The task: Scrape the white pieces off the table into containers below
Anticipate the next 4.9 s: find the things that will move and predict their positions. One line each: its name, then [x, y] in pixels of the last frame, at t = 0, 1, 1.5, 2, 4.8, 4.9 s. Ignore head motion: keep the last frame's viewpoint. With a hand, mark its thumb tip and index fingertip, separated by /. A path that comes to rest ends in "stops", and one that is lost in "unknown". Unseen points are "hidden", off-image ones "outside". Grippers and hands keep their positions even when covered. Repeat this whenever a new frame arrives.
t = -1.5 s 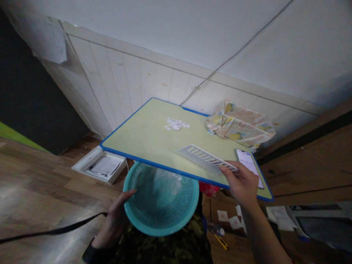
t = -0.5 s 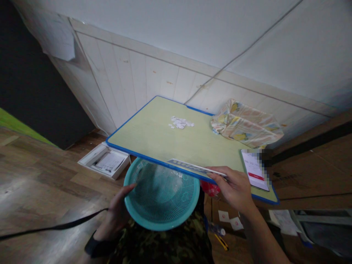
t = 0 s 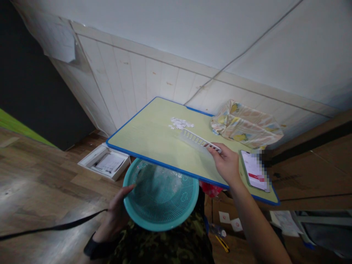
teal plastic colander basket: [161, 194] [161, 193] [160, 195] [164, 202] [165, 197] [165, 198]
white slotted plastic scraper: [199, 142] [188, 171] [200, 155] [189, 122] [195, 125] [193, 127]
pile of small white pieces: [181, 123] [181, 123] [181, 123] hidden [187, 130] [185, 132]
left hand: [136, 185]/[139, 185] [134, 186]/[137, 185] [137, 190]/[142, 181] [143, 193]/[146, 193] stops
right hand: [210, 148]/[208, 146] [206, 176]/[199, 174] [216, 161]/[212, 158] [198, 121]/[197, 121] [204, 125]/[201, 123] [203, 126]/[200, 124]

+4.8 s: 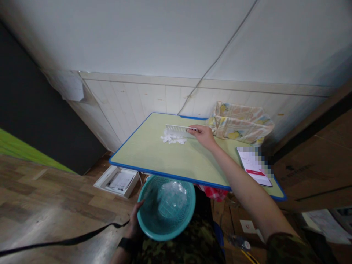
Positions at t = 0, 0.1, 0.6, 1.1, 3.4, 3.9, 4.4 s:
white slotted plastic scraper: [181, 132] [179, 134] [188, 133] [184, 133] [184, 137] stops
pile of small white pieces: [174, 138] [172, 140] [170, 138] [170, 141] [162, 137] stops
right hand: [188, 131]/[187, 129] [187, 132]/[186, 131] [194, 128]/[195, 128] [191, 129]/[191, 129] stops

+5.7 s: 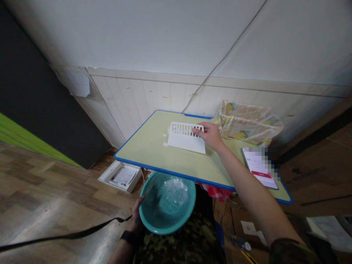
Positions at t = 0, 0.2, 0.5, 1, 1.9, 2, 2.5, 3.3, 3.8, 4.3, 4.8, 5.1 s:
teal plastic colander basket: [168, 202] [168, 202] [167, 202] [167, 201] [167, 201] [167, 201] [167, 201] [168, 206] [163, 203] [161, 203] [160, 200] [158, 199]
white slotted plastic scraper: [187, 138] [183, 138] [184, 138] [183, 139] [186, 137] [185, 139] [191, 136] [188, 138] [190, 144] [186, 144] [183, 156] [182, 163]
left hand: [146, 193]/[150, 191] [146, 193]/[150, 191] [146, 193]/[151, 191] [146, 193]/[151, 192] [146, 196]/[151, 193] [146, 197]/[150, 194] [146, 196]/[150, 195] [146, 198]/[147, 201] [138, 193]/[139, 195] [134, 195]/[137, 192] [129, 195]/[132, 191] [130, 192]/[133, 192]
right hand: [192, 130]/[193, 129] [190, 132]/[190, 131] [191, 131]/[191, 130] [190, 132]/[190, 131] [191, 131]/[192, 129] [191, 132]/[191, 131] [196, 128]/[197, 126] [196, 136]/[198, 133] [201, 145]/[202, 142] [196, 145]/[197, 143] [193, 158]/[193, 157] [193, 166]/[192, 164]

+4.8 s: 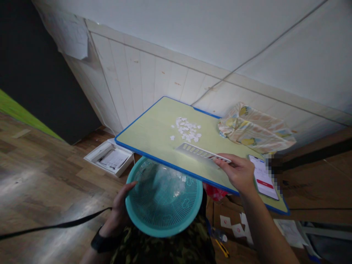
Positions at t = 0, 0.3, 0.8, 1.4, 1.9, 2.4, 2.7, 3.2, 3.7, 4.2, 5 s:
white slotted plastic scraper: [202, 155] [202, 163] [201, 162] [192, 138] [195, 141] [194, 143] [200, 148] [200, 138] [202, 141] [205, 140] [202, 147]
left hand: [131, 186]/[134, 181] [135, 184]/[137, 184] [137, 183]/[141, 185] stops
right hand: [216, 160]/[214, 158] [217, 169]/[215, 167] [218, 165]/[217, 163] [205, 142]/[203, 139] [207, 144]/[205, 142] [206, 149]/[203, 147] [213, 152]/[210, 151] [211, 143]/[210, 140] [214, 146]/[212, 143] [217, 146]/[215, 144] [215, 150]/[214, 147]

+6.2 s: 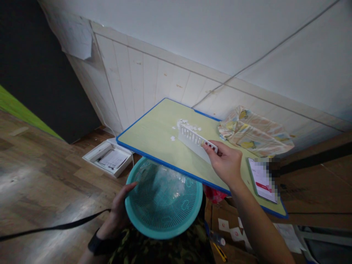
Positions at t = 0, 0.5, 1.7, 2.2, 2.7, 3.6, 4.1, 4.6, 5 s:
white slotted plastic scraper: [196, 142] [196, 139] [203, 162] [199, 163] [201, 163] [195, 165] [195, 165] [194, 160] [196, 160]
right hand: [207, 146]/[205, 144] [206, 144]/[204, 141] [217, 169]/[215, 166] [213, 170]/[211, 167] [214, 168]/[213, 166] [212, 169]/[210, 167] [211, 168]/[210, 166] [209, 166]/[208, 162] [211, 166]/[209, 163]

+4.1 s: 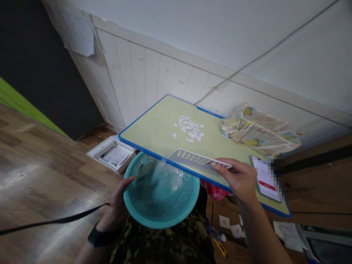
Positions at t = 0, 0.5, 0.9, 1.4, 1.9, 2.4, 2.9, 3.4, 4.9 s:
white slotted plastic scraper: [197, 161] [196, 156] [198, 157] [207, 151] [218, 149] [213, 144] [208, 155] [217, 144] [220, 141]
right hand: [213, 165]/[212, 163] [211, 162]/[210, 159] [213, 163]/[212, 159] [221, 159]/[218, 156] [231, 157]/[230, 154] [228, 152]/[226, 148] [222, 164]/[217, 158] [229, 151]/[227, 148] [232, 144]/[232, 142]

